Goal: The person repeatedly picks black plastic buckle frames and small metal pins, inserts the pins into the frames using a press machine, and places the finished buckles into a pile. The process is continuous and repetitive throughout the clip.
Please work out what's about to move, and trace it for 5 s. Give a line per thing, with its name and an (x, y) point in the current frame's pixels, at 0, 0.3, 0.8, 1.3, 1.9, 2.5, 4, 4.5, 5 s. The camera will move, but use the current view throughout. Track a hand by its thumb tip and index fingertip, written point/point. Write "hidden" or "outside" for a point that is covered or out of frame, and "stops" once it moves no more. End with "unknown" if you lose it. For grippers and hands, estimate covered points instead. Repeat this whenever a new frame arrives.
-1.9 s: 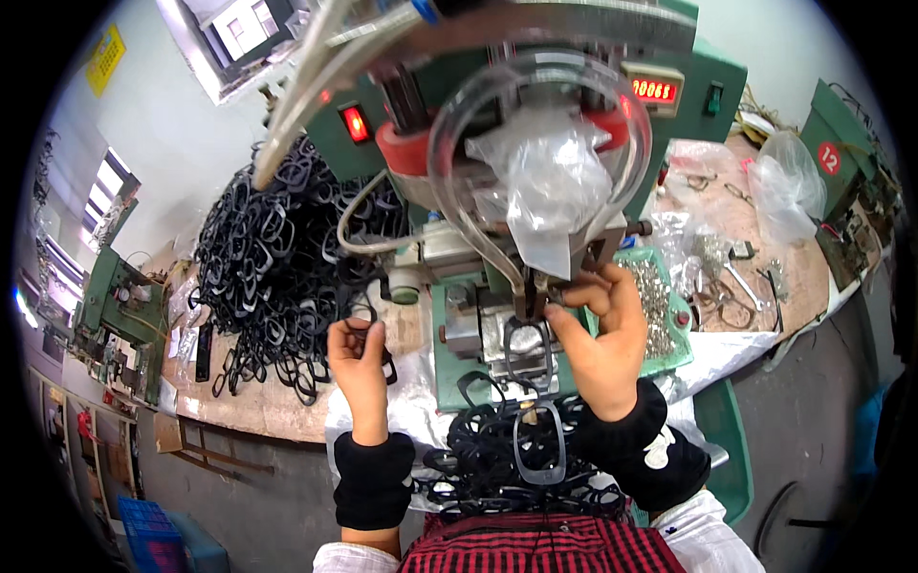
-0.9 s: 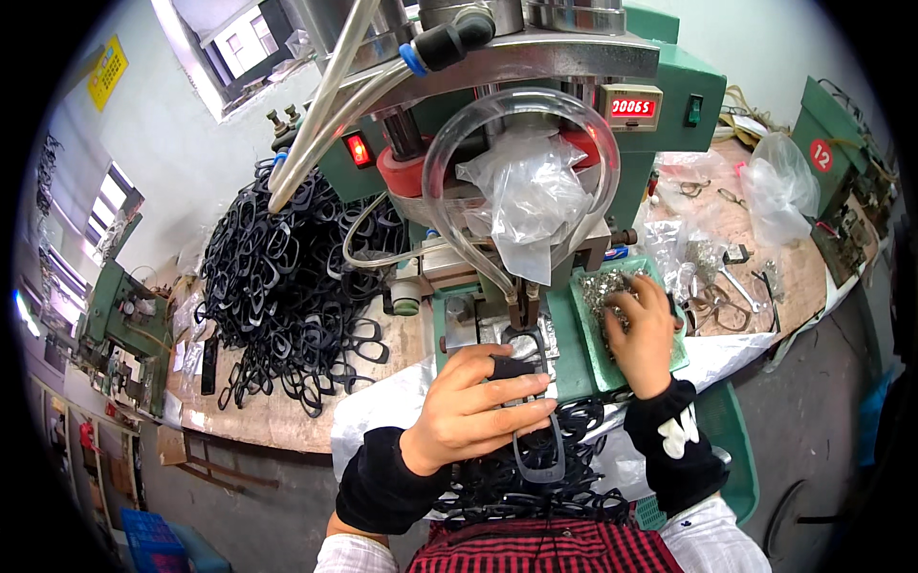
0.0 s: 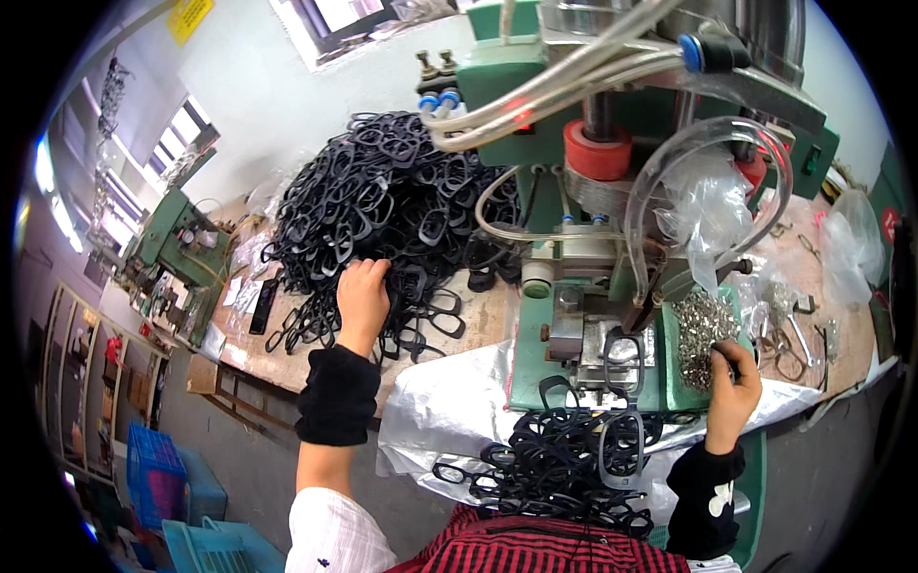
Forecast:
black plastic eyeglass frame: hidden (457, 259) (467, 298) (612, 402) (630, 407) (630, 407) hidden hidden hidden
black plastic eyeglass frame: hidden hidden hidden hidden hidden (376, 285) (622, 409) stops
left hand: (382, 277)/(389, 262) (451, 270)/(451, 255) (507, 310)/(510, 274) (614, 416)/(643, 407) (393, 330)/(392, 326) (377, 296)/(371, 304) (612, 422)/(634, 408) (393, 272)/(390, 263) (452, 305)/(435, 305)
right hand: (717, 355)/(721, 347) (683, 347)/(694, 338) (636, 331)/(663, 294) (704, 351)/(712, 339) (730, 340)/(731, 333) (743, 380)/(747, 370) (707, 345)/(711, 337) (716, 330)/(717, 317) (726, 387)/(729, 377)

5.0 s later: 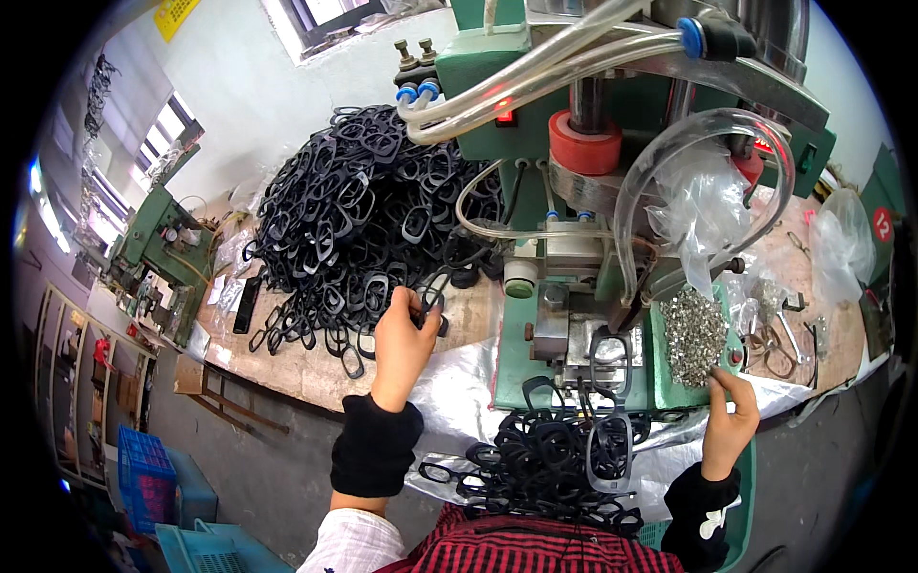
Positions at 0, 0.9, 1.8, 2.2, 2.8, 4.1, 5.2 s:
black plastic eyeglass frame: (430, 299) (470, 285) (464, 281) (589, 410) (603, 412) (603, 412) hidden
left hand: (431, 306)/(413, 308) (483, 303)/(482, 275) (471, 299)/(467, 271) (583, 416)/(608, 405) (455, 498)/(477, 461) (389, 301)/(371, 309) (588, 417)/(616, 411)
right hand: (713, 383)/(716, 373) (607, 328)/(633, 280) (612, 332)/(640, 291) (678, 337)/(682, 301) (702, 341)/(709, 334) (705, 331)/(708, 319) (665, 345)/(670, 319)

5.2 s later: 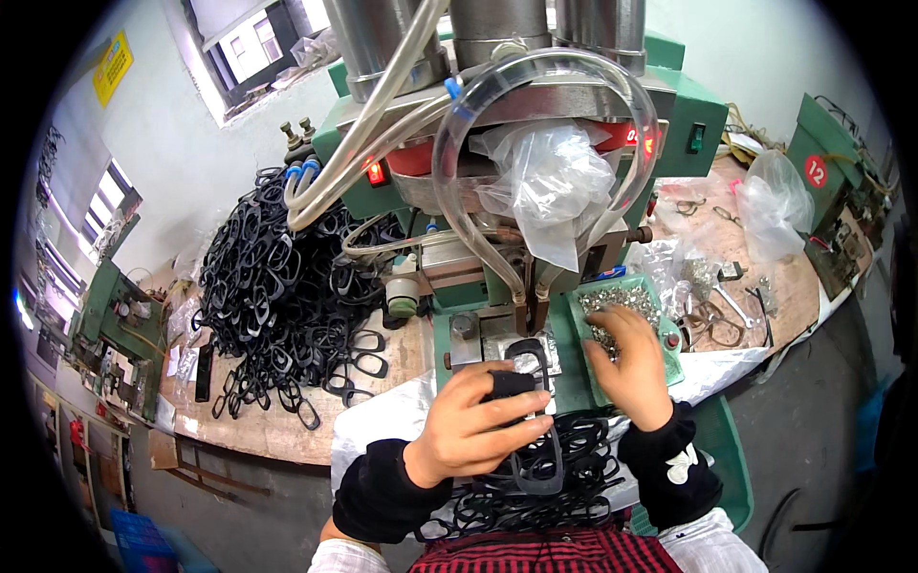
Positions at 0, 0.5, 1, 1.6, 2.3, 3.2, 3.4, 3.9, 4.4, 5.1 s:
black plastic eyeglass frame: hidden hidden hidden (342, 348) (454, 387) (536, 417) (536, 417) (536, 417) (536, 417) hidden
black plastic eyeglass frame: hidden hidden hidden hidden hidden hidden hidden hidden (342, 337) (534, 413)
left hand: (522, 427)/(544, 418) (534, 451)/(518, 401) (349, 390)/(351, 382) (329, 331)/(339, 344) (507, 439)/(454, 414) (440, 464)/(420, 454) (285, 357)/(278, 352) (328, 349)/(337, 324) (337, 331)/(339, 316) (533, 426)/(561, 413)
right hand: (593, 347)/(593, 323) (632, 329)/(637, 323) (625, 325)/(627, 316) (621, 342)/(617, 330) (553, 370)/(555, 297) (667, 334)/(669, 325) (653, 322)/(653, 310) (663, 361)/(664, 353) (548, 338)/(573, 297) (626, 344)/(631, 332)

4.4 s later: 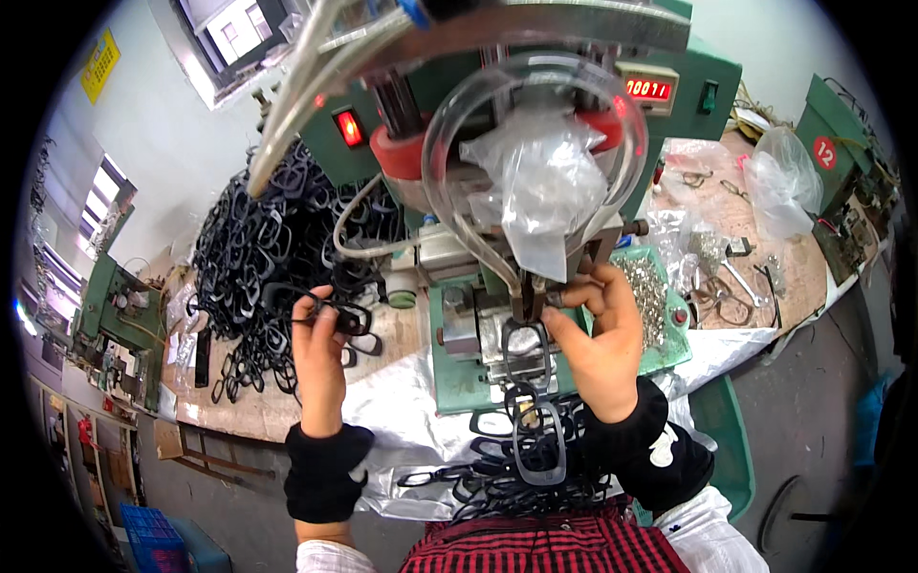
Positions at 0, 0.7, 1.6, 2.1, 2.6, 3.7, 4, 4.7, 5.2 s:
black plastic eyeglass frame: (333, 315) (534, 395) (543, 397) (543, 397) (543, 397) hidden hidden hidden hidden
black plastic eyeglass frame: hidden hidden hidden (320, 323) (362, 363) (527, 406) (527, 406) (527, 406) hidden
black plastic eyeglass frame: hidden hidden hidden hidden hidden (273, 438) (273, 438) (335, 323) (428, 430)
left hand: (326, 309)/(329, 294) (533, 410)/(563, 397) (317, 332)/(313, 326) (327, 310)/(335, 318) (284, 393)/(340, 359) (362, 435)/(340, 418) (257, 418)/(253, 434) (336, 322)/(330, 332) (445, 445)/(434, 430)
right hand: (548, 313)/(576, 268) (632, 320)/(637, 307) (638, 306)/(641, 300) (642, 328)/(641, 316) (538, 316)/(563, 276) (674, 304)/(671, 293) (641, 285)/(638, 273) (573, 317)/(583, 286) (536, 329)/(563, 272)

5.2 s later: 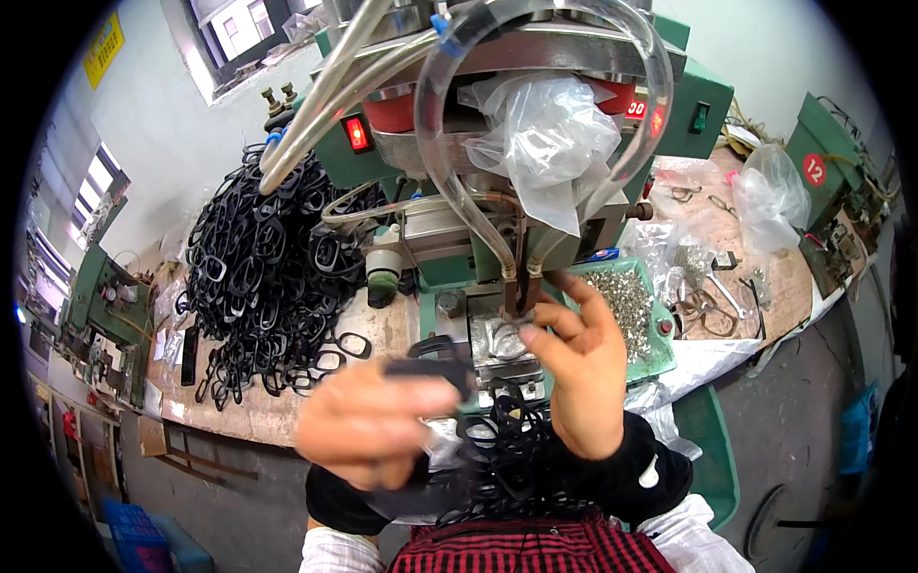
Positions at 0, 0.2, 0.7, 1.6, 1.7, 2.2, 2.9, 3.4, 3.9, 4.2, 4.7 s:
black plastic eyeglass frame: (423, 423) (535, 416) (521, 402) (522, 402) (522, 402) (522, 402) hidden hidden hidden hidden hidden
black plastic eyeglass frame: hidden hidden hidden hidden hidden (367, 343) (362, 393) (294, 273) (515, 417) (521, 401) (522, 401)
left hand: (439, 438)/(428, 424) (528, 445)/(544, 436) (515, 425)/(539, 415) (334, 331)/(326, 336) (327, 332)/(326, 335) (359, 324)/(366, 335) (359, 365)/(371, 368) (287, 291)/(279, 278) (511, 429)/(535, 425) (505, 413)/(543, 401) (268, 318)/(267, 309)
right hand: (524, 332)/(551, 278) (571, 342)/(569, 308) (587, 325)/(596, 301) (654, 321)/(655, 309) (637, 309)/(637, 296) (536, 317)/(552, 279) (631, 376)/(647, 352) (616, 322)/(621, 318) (631, 300)/(636, 293) (611, 318)/(613, 310) (626, 309)/(626, 295)

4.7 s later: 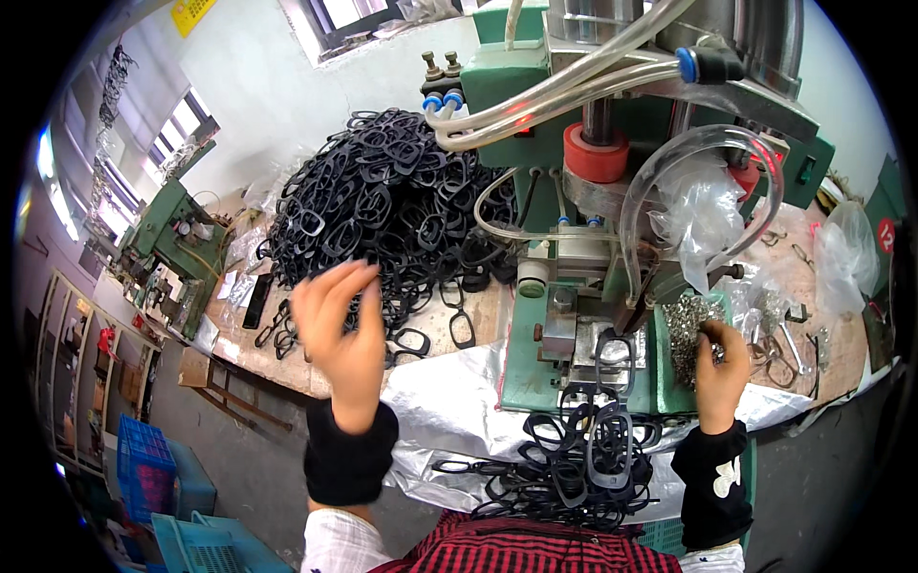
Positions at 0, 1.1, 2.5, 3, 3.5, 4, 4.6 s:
black plastic eyeglass frame: hidden (442, 318) (606, 411) (606, 411) (606, 411) hidden hidden
black plastic eyeglass frame: hidden hidden hidden hidden (439, 311) (518, 346) (509, 261)
left hand: (370, 282)/(373, 273) (434, 314)/(439, 306) (356, 305)/(352, 292) (444, 277)/(439, 272) (429, 306)/(432, 302) (527, 350)/(534, 323) (522, 283)/(521, 273)
right hand: (706, 340)/(709, 327) (628, 333)/(662, 293) (734, 358)/(732, 346) (716, 372)/(718, 364) (632, 336)/(662, 299) (608, 334)/(638, 288) (712, 339)/(710, 333)

